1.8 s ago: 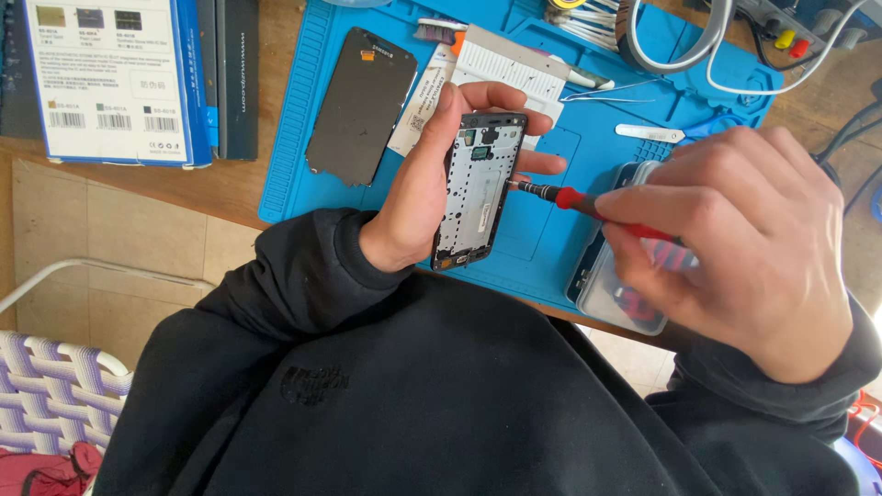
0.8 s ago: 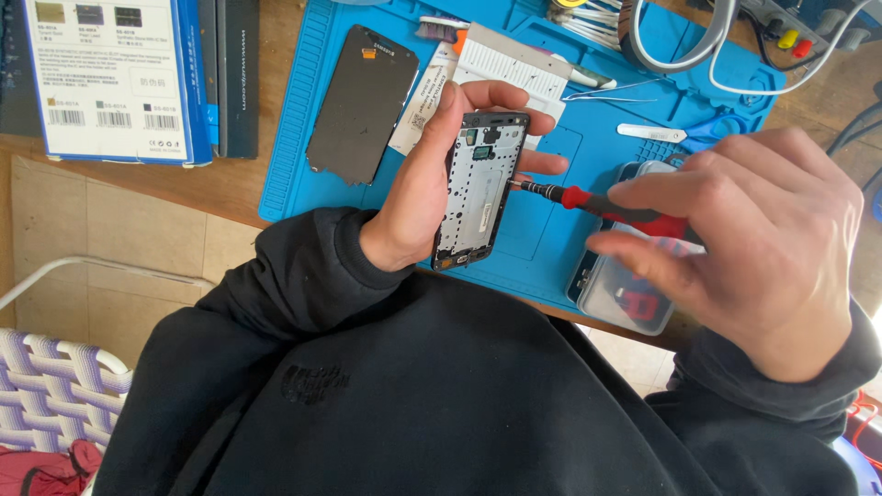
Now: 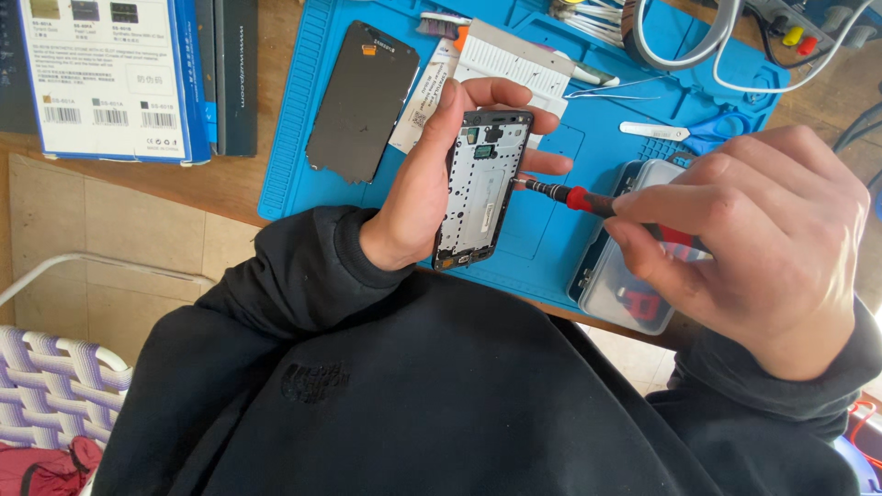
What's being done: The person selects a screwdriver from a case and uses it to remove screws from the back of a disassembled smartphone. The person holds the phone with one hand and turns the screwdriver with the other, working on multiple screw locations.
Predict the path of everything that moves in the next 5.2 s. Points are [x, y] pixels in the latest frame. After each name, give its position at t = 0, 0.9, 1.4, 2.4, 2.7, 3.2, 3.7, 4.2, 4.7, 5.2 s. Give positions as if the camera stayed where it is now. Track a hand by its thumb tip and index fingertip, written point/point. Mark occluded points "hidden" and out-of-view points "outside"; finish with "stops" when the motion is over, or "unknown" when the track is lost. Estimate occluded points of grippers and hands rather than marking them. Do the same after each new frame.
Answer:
red and black precision screwdriver: [601, 205] [539, 243] [536, 246] [532, 248] [528, 241] [528, 245] [533, 247] [537, 240] stops
left hand: [450, 101]/[525, 102] [428, 90]/[518, 93] [430, 88]/[517, 93] [432, 94]/[514, 84] [434, 92]/[512, 86] [439, 97]/[513, 87] stops
right hand: [603, 238]/[634, 205] [565, 287]/[564, 257] [568, 295]/[559, 259] [539, 302]/[548, 256] [548, 291]/[548, 237] [540, 288]/[545, 250] [561, 309]/[544, 260] [527, 324]/[558, 228] [561, 271]/[558, 236] [560, 287]/[552, 233]

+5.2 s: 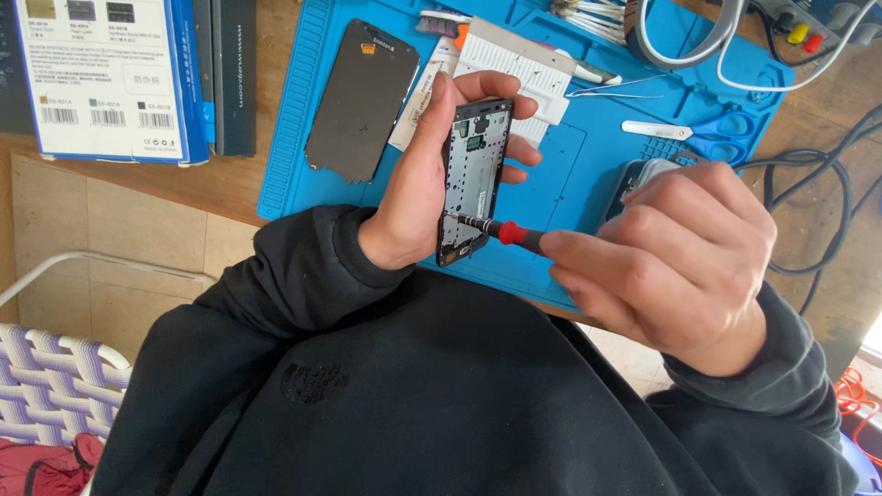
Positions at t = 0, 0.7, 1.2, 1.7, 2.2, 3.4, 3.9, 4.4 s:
right hand: [559, 288]/[551, 233] [559, 274]/[562, 240] [538, 289]/[566, 237] [557, 269]/[565, 244] [557, 277]/[575, 245] [557, 282]/[561, 259] [558, 281]/[556, 247] [552, 297]/[552, 261]

